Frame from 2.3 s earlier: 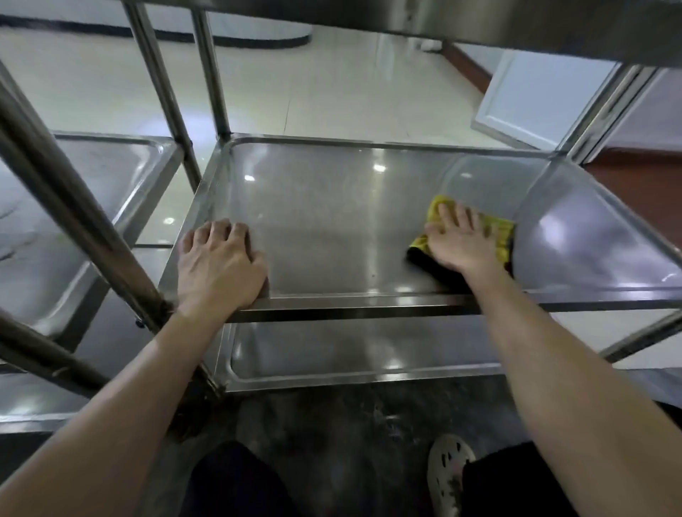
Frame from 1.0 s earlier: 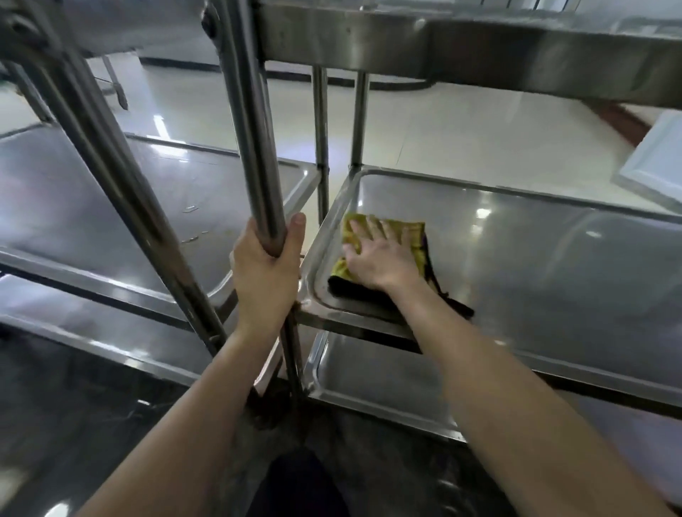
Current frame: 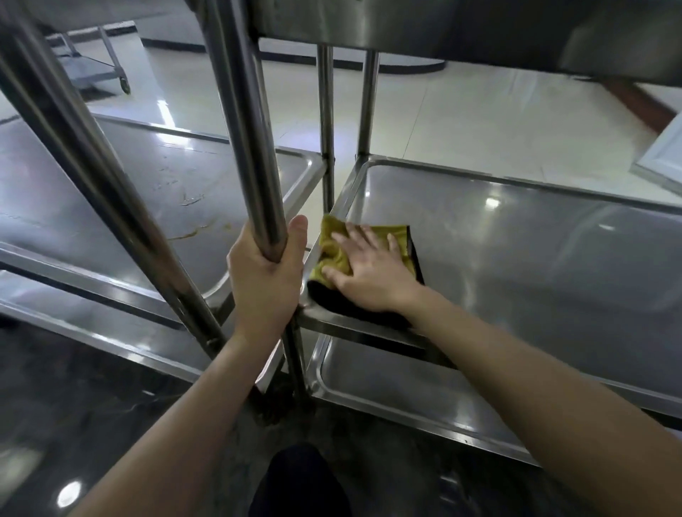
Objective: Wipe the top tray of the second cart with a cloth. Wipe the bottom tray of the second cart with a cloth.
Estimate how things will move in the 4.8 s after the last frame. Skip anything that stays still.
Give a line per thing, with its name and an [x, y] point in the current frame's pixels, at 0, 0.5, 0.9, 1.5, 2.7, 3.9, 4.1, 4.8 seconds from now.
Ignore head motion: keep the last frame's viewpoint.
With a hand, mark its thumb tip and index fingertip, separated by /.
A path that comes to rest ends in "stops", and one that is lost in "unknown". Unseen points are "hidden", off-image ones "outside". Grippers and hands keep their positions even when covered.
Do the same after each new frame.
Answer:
yellow cloth with black trim: [364, 267] [356, 297] [362, 316] [496, 355] outside outside [524, 502] [451, 471]
left hand: [298, 215]/[283, 252] [302, 216]/[285, 246] [305, 217]/[290, 235] [338, 298]/[298, 277] outside [643, 496]/[624, 475] [537, 469]/[518, 463] [423, 438]/[417, 418]
right hand: [327, 262]/[338, 227] [314, 292]/[315, 260] [324, 327]/[315, 293] [460, 364]/[456, 331] outside outside/[648, 473] outside/[530, 467] [500, 441]/[496, 405]

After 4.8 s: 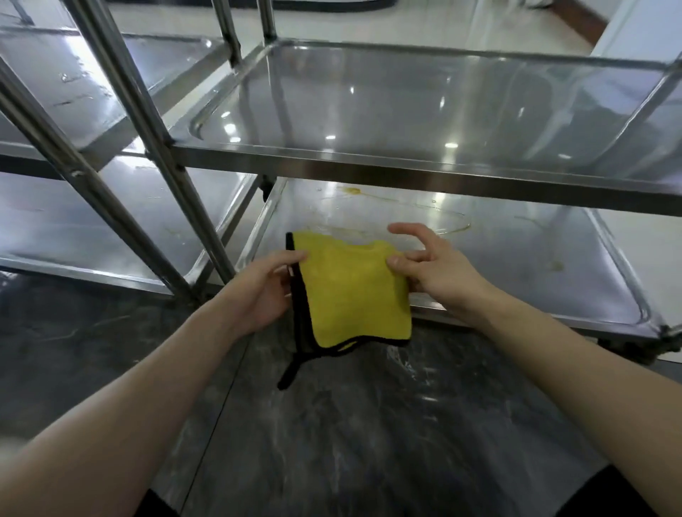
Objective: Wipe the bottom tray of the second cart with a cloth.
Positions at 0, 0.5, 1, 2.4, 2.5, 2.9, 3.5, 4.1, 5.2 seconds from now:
yellow cloth with black trim: [350, 293] [348, 309] [307, 269] [282, 249] [278, 262] [278, 266] [311, 257] [344, 222] [379, 232]
left hand: [314, 258]/[322, 261] [318, 312]/[325, 284] [256, 300]/[254, 286] [227, 239]/[211, 230] [228, 241]/[213, 235] [229, 238]/[213, 233] [225, 238]/[208, 234] [294, 286]/[282, 265] [301, 283]/[287, 255]
right hand: [389, 256]/[388, 231] [380, 309]/[370, 290] [323, 286]/[340, 280] [257, 250]/[266, 231] [250, 267]/[257, 248] [251, 270]/[262, 249] [291, 256]/[302, 237] [321, 223]/[335, 208] [354, 232]/[370, 219]

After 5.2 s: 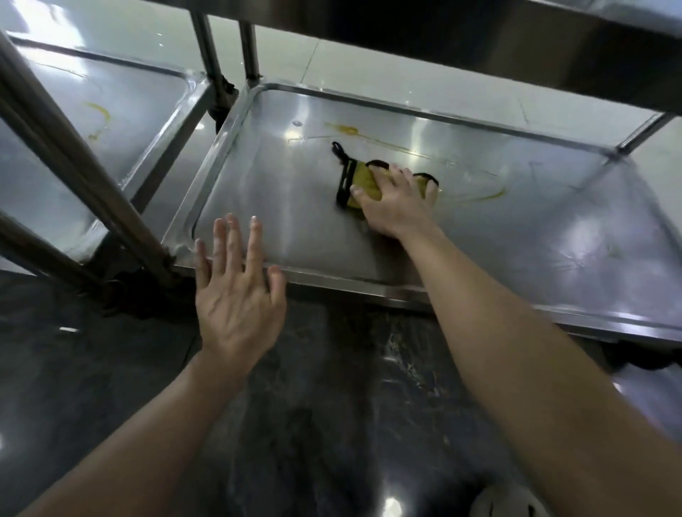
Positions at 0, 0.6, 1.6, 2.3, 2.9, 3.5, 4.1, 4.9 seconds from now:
yellow cloth with black trim: [388, 190] [429, 206] [478, 275] [495, 200] [505, 209] [555, 245] [621, 285] [595, 207]
left hand: [276, 263]/[254, 217] [356, 256]/[334, 215] [401, 255]/[375, 213] [396, 260]/[372, 238] [396, 261]/[373, 240] [494, 253]/[463, 227] [539, 275]/[510, 255] [541, 273]/[510, 252]
right hand: [355, 187]/[373, 170] [394, 200]/[414, 180] [445, 278]/[452, 243] [463, 188]/[478, 172] [473, 197]/[485, 181] [526, 235]/[535, 213] [592, 275]/[597, 247] [570, 195]/[576, 182]

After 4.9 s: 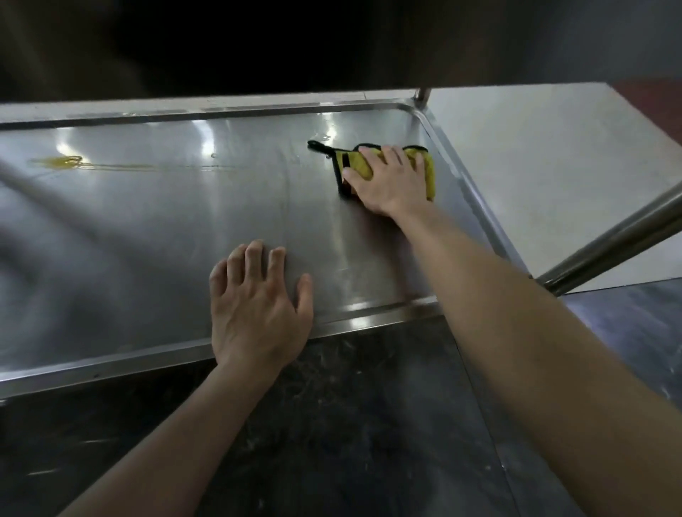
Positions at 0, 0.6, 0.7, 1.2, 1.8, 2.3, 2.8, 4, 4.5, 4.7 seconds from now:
yellow cloth with black trim: [385, 174] [422, 179] [437, 221] [409, 193] [379, 250] [329, 207] [321, 205] [333, 216] [260, 235] [402, 224]
left hand: [304, 278]/[278, 259] [305, 281]/[279, 263] [304, 282]/[278, 264] [306, 279]/[280, 263] [300, 278]/[278, 259] [295, 283]/[274, 260] [290, 279]/[270, 262] [238, 284]/[223, 272] [203, 276]/[201, 256] [217, 296]/[204, 268]
right hand: [347, 170]/[364, 150] [385, 178]/[401, 156] [399, 219]/[412, 189] [373, 195]/[385, 171] [334, 253]/[361, 209] [299, 214]/[303, 181] [299, 212]/[299, 174] [315, 208]/[321, 178] [217, 243]/[246, 205] [374, 216]/[394, 192]

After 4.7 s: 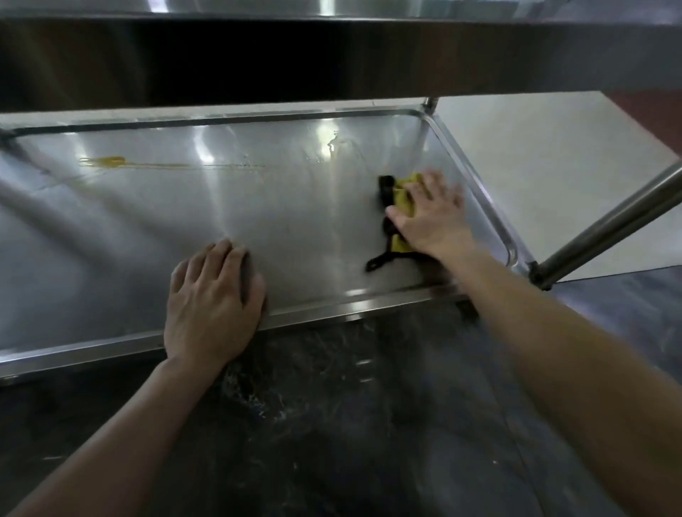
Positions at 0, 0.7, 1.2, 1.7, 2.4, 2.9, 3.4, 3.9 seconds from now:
yellow cloth with black trim: [416, 215] [486, 237] [390, 260] [261, 274] [230, 260] [176, 217] [288, 190] [360, 191]
left hand: [259, 275]/[244, 252] [249, 279]/[243, 254] [249, 281]/[242, 258] [216, 268]/[224, 245] [133, 290]/[126, 268] [130, 291]/[128, 263] [126, 291]/[125, 270] [126, 291]/[126, 270]
right hand: [391, 208]/[408, 187] [457, 229]/[472, 203] [372, 258]/[379, 220] [233, 285]/[242, 238] [191, 262]/[216, 217] [135, 216]/[155, 179] [247, 187]/[280, 170] [329, 184]/[356, 169]

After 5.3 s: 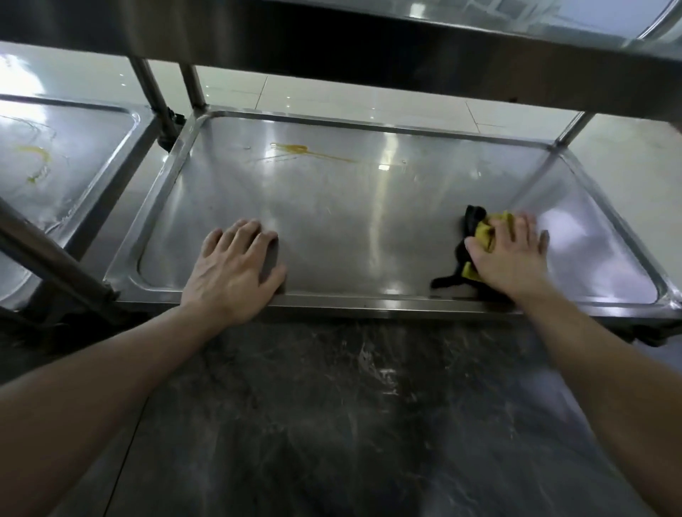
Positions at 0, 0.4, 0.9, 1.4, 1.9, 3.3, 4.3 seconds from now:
yellow cloth with black trim: [498, 248] [324, 255] [397, 260] [454, 264] [342, 251] [330, 201] [171, 242]
left hand: [284, 263]/[271, 235] [273, 261]/[270, 233] [273, 259]/[271, 236] [236, 249]/[234, 217] [179, 305]/[186, 267] [59, 228]/[38, 235] [58, 229]/[32, 235]
right hand: [469, 238]/[498, 224] [302, 253]/[313, 214] [364, 254]/[387, 226] [422, 257]/[447, 236] [305, 248]/[344, 215] [302, 198]/[340, 187] [123, 244]/[160, 205]

